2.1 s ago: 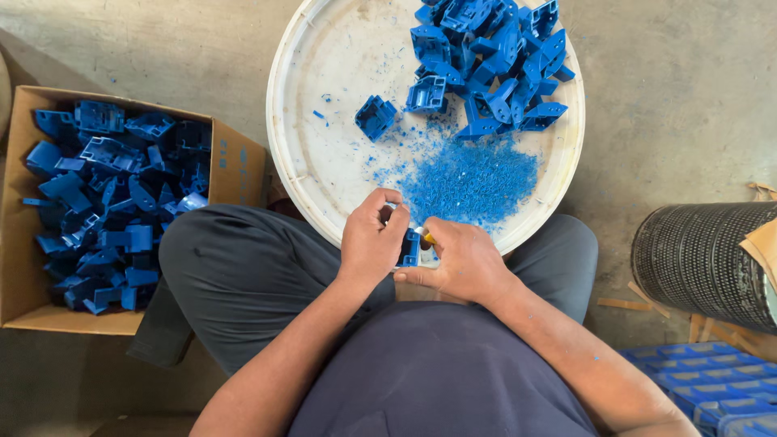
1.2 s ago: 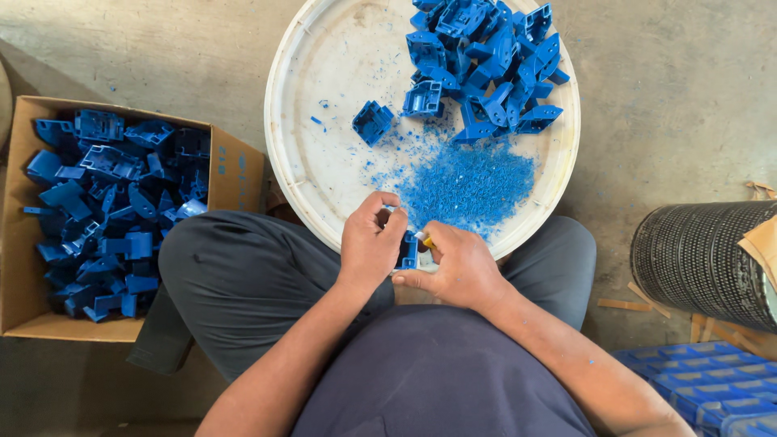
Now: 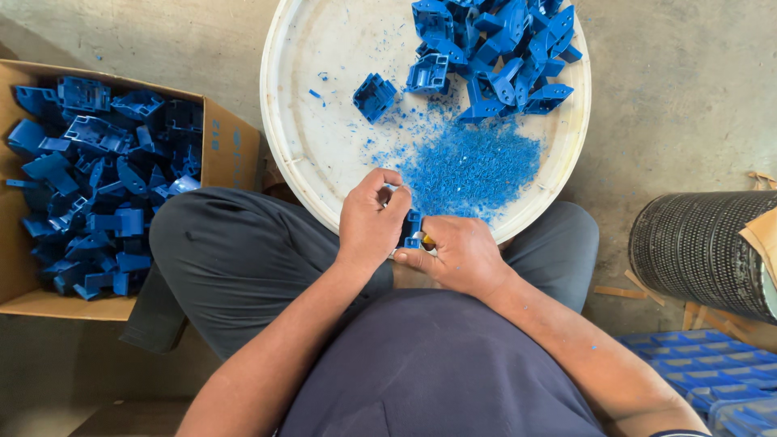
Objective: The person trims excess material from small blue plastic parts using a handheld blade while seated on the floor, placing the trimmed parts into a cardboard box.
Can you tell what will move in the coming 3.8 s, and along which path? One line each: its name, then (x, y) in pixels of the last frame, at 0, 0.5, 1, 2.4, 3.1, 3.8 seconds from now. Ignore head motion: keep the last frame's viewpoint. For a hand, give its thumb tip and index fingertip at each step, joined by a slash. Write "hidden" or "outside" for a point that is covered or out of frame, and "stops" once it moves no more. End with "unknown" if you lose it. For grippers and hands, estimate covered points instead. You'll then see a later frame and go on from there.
yellow-handled trimming blade: (427, 239) (423, 242) (447, 215) (436, 223) (434, 223) (431, 237)
left hand: (404, 189)/(402, 188) (399, 183)/(398, 184) (422, 197)/(422, 204) (406, 197)/(403, 217) (404, 195)/(400, 215) (412, 196)/(402, 219)
right hand: (397, 257)/(433, 249) (396, 251)/(438, 251) (425, 225)/(440, 229) (402, 257)/(433, 229) (398, 250)/(432, 226) (407, 242)/(436, 248)

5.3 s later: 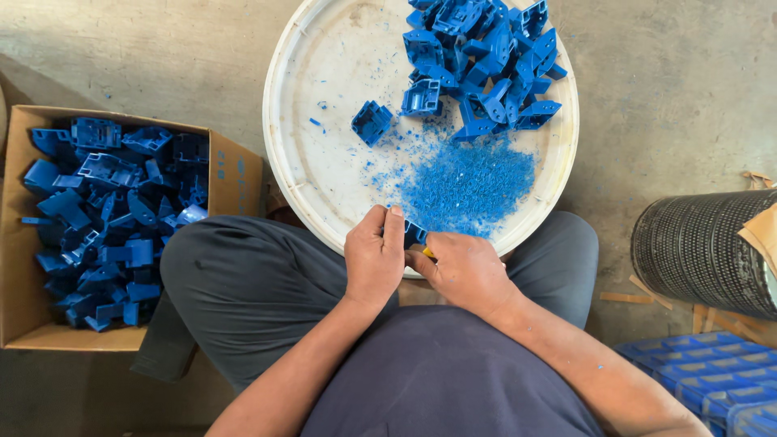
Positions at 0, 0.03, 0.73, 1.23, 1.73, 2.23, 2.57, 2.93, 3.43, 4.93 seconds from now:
yellow-handled trimming blade: (427, 251) (427, 251) (437, 239) (433, 245) (438, 229) (430, 228) (430, 227) (428, 230) (426, 234) (426, 238)
left hand: (396, 208)/(395, 235) (396, 208)/(396, 235) (397, 237)/(400, 227) (399, 237)/(399, 225) (384, 203)/(399, 215) (400, 200)/(405, 221) stops
right hand: (409, 260)/(438, 258) (408, 259)/(439, 260) (410, 260)/(432, 247) (405, 254)/(440, 256) (407, 268)/(428, 226) (400, 280)/(428, 230) (400, 278)/(430, 233) (400, 276)/(427, 233) (399, 272)/(429, 239) (396, 272)/(427, 240)

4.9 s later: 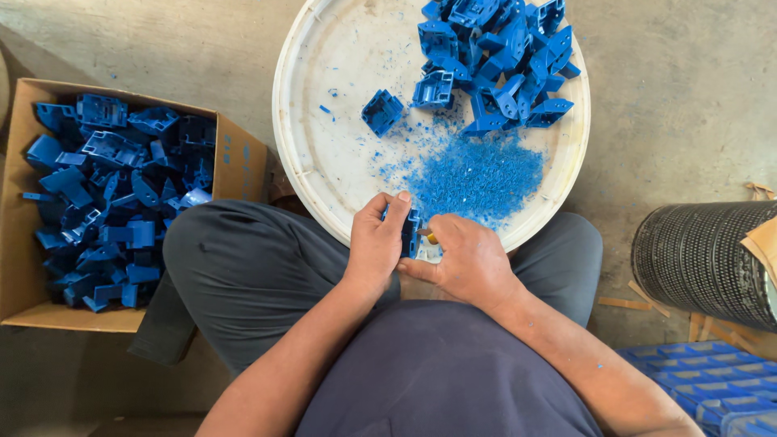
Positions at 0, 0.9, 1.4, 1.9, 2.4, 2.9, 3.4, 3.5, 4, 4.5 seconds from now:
small blue plastic part: (409, 233) (401, 213) (409, 219) (407, 218) (408, 239) (401, 229) (407, 232) stops
yellow-handled trimming blade: (431, 237) (435, 250) (442, 235) (436, 252) (432, 232) (423, 249) (440, 231) (438, 234) (433, 238) (435, 241)
left hand: (405, 195)/(409, 219) (381, 173)/(388, 193) (381, 196)/(392, 199) (378, 188)/(391, 195) (400, 197)/(403, 215) (389, 188)/(391, 210) (400, 193)/(397, 208) (402, 192)/(398, 210) (408, 195)/(399, 211) (417, 203)/(405, 219)
right hand: (399, 269)/(432, 238) (407, 261)/(438, 259) (413, 244)/(442, 248) (414, 257)/(438, 260) (428, 209)/(442, 213) (421, 250)/(434, 251) (408, 264)/(431, 231) (406, 263)/(433, 235) (406, 259)/(432, 238) (407, 273)/(432, 240)

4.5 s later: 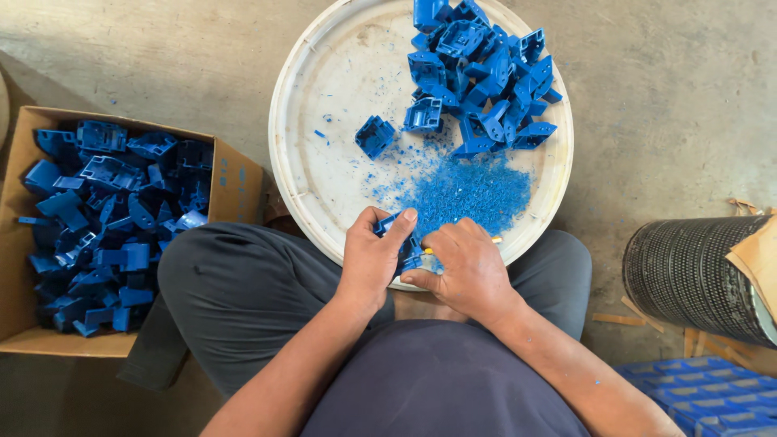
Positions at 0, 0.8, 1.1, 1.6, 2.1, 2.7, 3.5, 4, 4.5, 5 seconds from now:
yellow-handled trimming blade: (430, 251) (418, 267) (448, 268) (455, 253) (442, 248) (427, 242) stops
right hand: (403, 283)/(427, 250) (420, 283)/(426, 271) (417, 285)/(452, 273) (430, 263)/(435, 251) (437, 242)/(427, 233) (394, 276)/(423, 241) (395, 277)/(427, 244) (395, 276)/(427, 250) (396, 273)/(427, 252) (395, 268)/(425, 249)

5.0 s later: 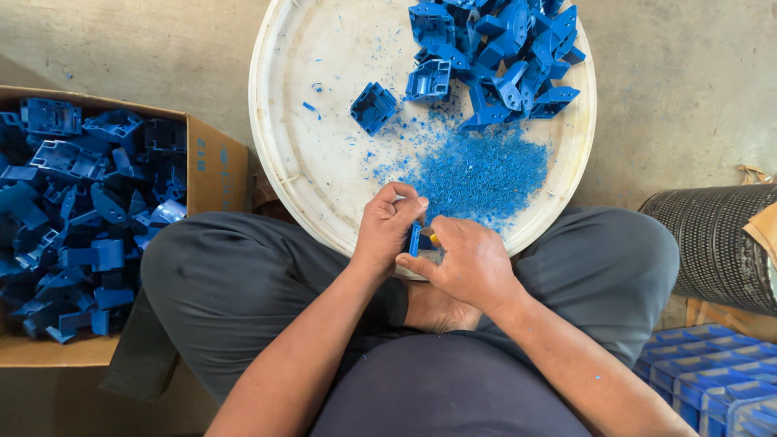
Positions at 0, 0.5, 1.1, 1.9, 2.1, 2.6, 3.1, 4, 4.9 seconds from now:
yellow-handled trimming blade: (433, 238) (437, 234) (432, 237) (431, 247) (431, 250) (452, 233) (450, 219) (436, 235) (432, 238)
left hand: (424, 201)/(417, 199) (422, 200)/(417, 197) (422, 200)/(418, 199) (419, 199)/(411, 198) (418, 199)/(410, 197) (409, 198)/(418, 208) (397, 204)/(411, 217) (407, 206)/(410, 227) (411, 208)/(412, 228)
right hand: (402, 262)/(433, 240) (404, 260)/(434, 237) (402, 260)/(433, 240) (401, 263)/(434, 253) (401, 262)/(436, 257) (424, 242)/(446, 240) (419, 255)/(443, 223) (406, 268)/(442, 239) (406, 263)/(437, 243)

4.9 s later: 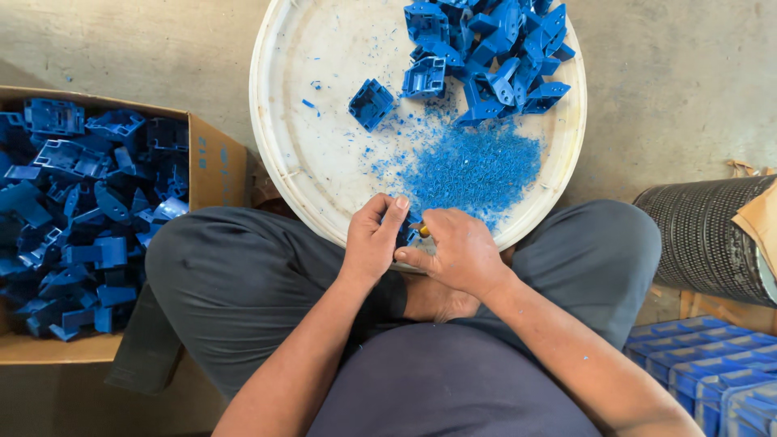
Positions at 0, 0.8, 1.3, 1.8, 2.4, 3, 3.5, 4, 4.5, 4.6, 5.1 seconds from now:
small blue plastic part: (407, 233) (411, 211) (411, 210) (399, 229) (401, 231) (402, 233) (400, 224) (408, 231) stops
yellow-handled trimming blade: (424, 231) (435, 226) (433, 236) (418, 233) (418, 234) (421, 234) (443, 213) (435, 227) (430, 231) stops
left hand: (403, 201)/(404, 220) (403, 222)/(402, 220) (406, 215)/(404, 215) (389, 188)/(395, 211) (397, 191)/(393, 215) (399, 192)/(395, 216) (393, 188)/(397, 201) (408, 195)/(406, 215) (412, 198)/(408, 219) stops
right hand: (398, 255)/(428, 235) (407, 241)/(436, 237) (410, 241)/(436, 247) (426, 238)/(418, 233) (417, 244)/(415, 236) (413, 246)/(414, 231) (444, 218)/(436, 206) (406, 261)/(430, 227) (402, 272)/(430, 231) stops

